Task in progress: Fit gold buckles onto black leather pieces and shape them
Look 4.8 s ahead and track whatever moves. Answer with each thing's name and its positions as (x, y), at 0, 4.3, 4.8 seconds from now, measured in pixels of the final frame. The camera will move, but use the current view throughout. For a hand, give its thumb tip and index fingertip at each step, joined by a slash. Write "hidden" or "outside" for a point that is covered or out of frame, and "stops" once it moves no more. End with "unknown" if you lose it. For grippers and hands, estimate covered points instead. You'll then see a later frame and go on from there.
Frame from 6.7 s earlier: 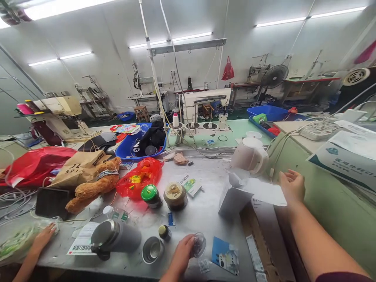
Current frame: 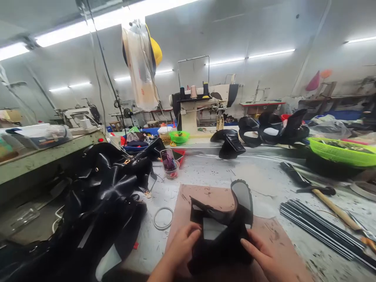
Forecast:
black leather boot upper with gold buckle: (220, 231) (219, 220) (218, 221)
left hand: (198, 233)/(201, 234) (246, 257)/(239, 232) (247, 259)/(240, 233)

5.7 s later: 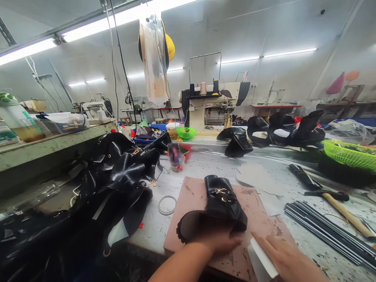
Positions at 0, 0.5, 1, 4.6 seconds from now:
black leather boot upper with gold buckle: (219, 209) (221, 205) (223, 200) (240, 225)
white stiffener sheet: (262, 262) (254, 253) (232, 218) hidden
right hand: (274, 257)/(250, 239) (256, 245)/(246, 249) (232, 207)/(232, 201) unknown

